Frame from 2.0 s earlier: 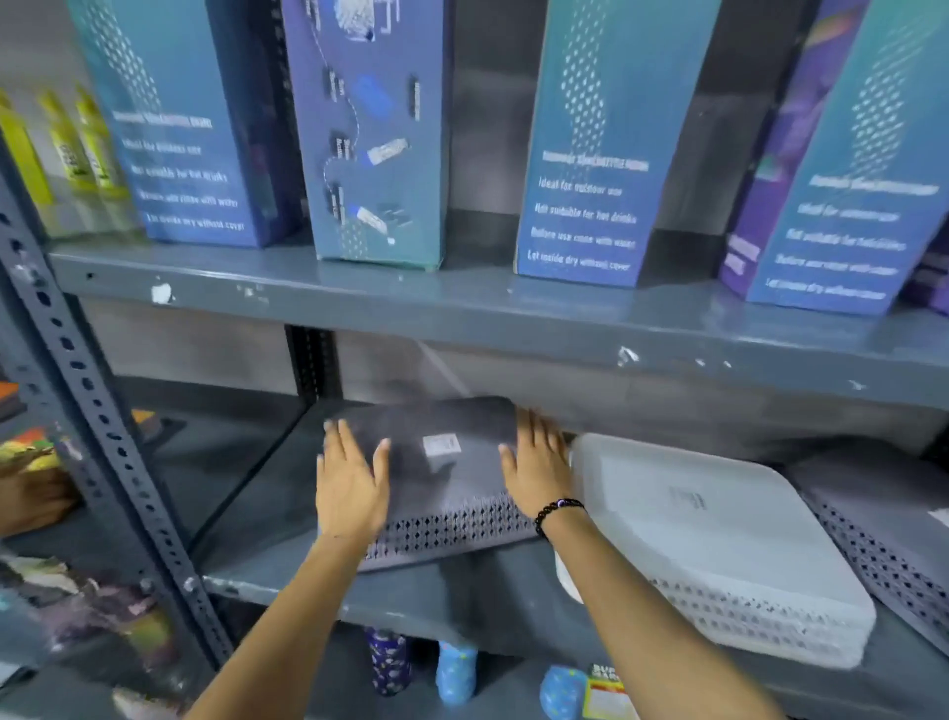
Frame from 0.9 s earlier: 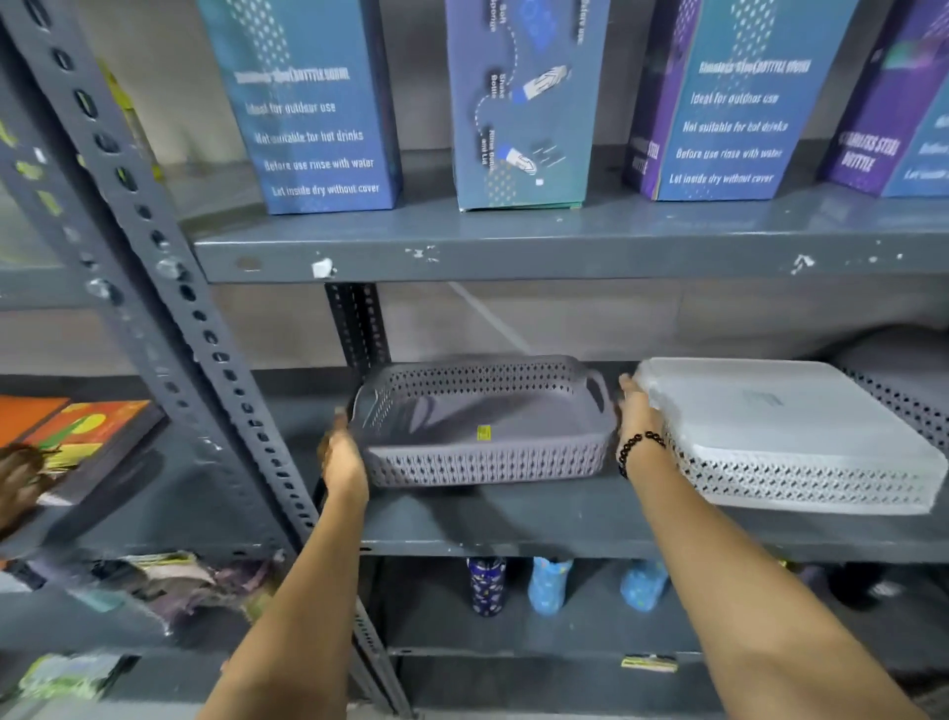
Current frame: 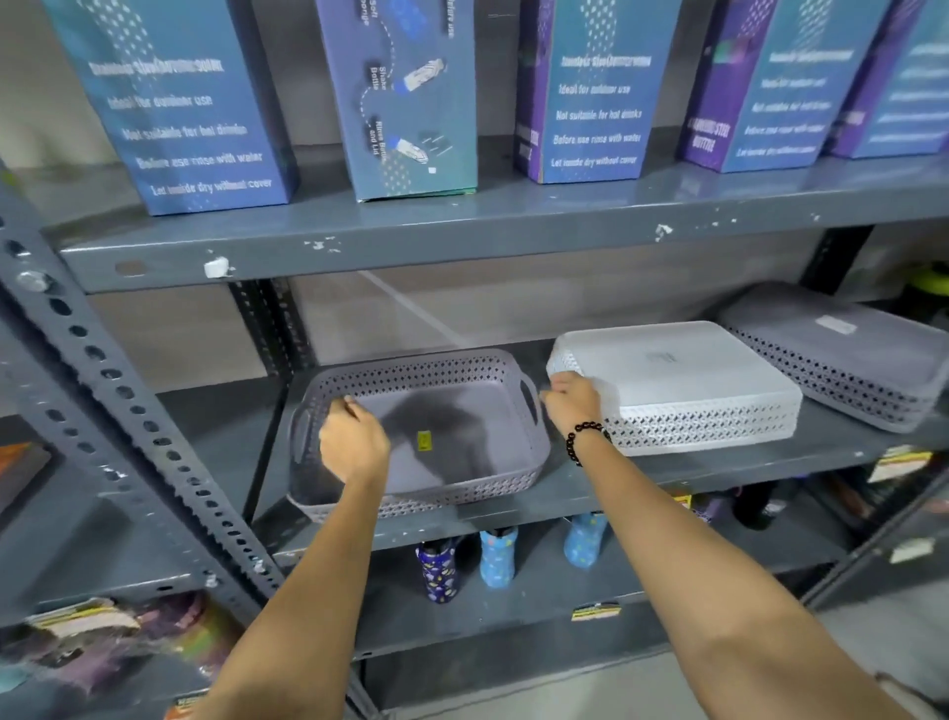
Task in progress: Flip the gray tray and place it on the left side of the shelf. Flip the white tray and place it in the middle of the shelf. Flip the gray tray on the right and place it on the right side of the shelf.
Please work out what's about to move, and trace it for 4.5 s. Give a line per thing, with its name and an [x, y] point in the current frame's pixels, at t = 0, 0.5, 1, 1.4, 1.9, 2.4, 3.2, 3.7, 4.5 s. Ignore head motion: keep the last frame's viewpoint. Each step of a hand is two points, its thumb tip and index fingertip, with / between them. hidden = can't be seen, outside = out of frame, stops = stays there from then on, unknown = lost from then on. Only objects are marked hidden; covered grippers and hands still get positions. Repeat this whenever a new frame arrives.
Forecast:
white perforated plastic tray: [676, 386] [659, 394] [654, 384] [649, 345] [642, 398] [645, 384] stops
left hand: [352, 398]/[357, 409] [576, 335]/[565, 354] [578, 330]/[560, 350] [561, 330]/[548, 354] [571, 421]/[559, 424] [626, 365]/[601, 362] [790, 282]/[746, 288] [763, 270]/[725, 283] [758, 334]/[744, 349]
right hand: [551, 398]/[551, 383] [701, 349]/[717, 335] [741, 299]/[739, 331] [792, 306]/[767, 328] [756, 381]/[755, 395] [803, 364]/[788, 361] [940, 343]/[922, 356] outside/[948, 334] outside

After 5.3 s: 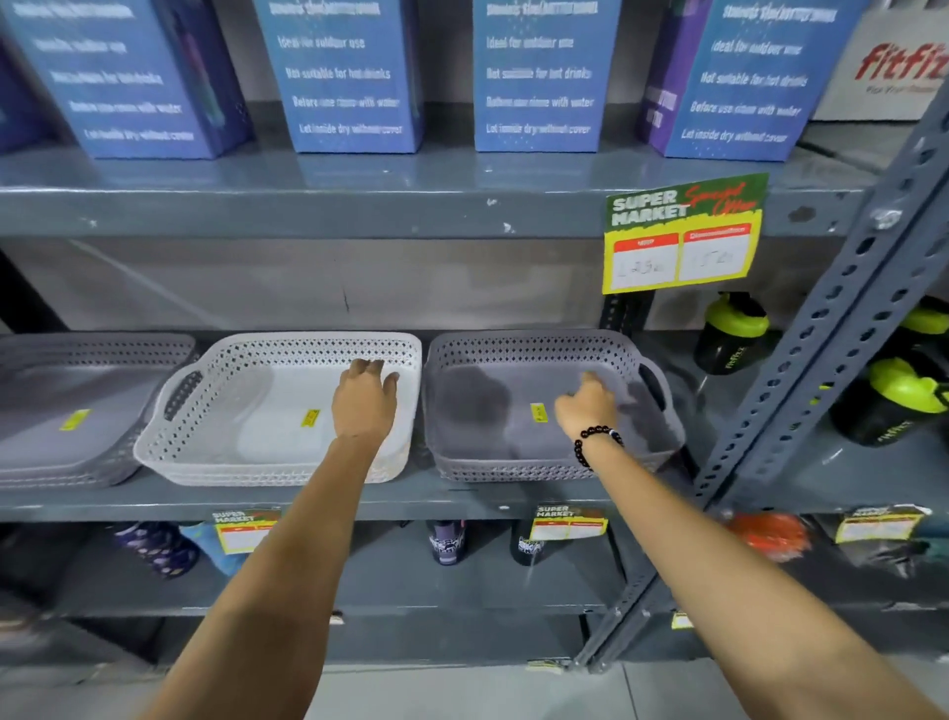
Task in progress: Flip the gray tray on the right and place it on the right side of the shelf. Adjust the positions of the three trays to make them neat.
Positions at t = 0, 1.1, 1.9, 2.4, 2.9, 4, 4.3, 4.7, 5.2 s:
left hand: [389, 370]/[376, 361] [180, 376]/[181, 358] [167, 384]/[187, 355] [171, 379]/[189, 349] [158, 391]/[181, 362] stops
right hand: [571, 400]/[583, 381] [405, 372]/[429, 360] [421, 394]/[425, 354] [420, 389]/[424, 350] [419, 399]/[423, 357] stops

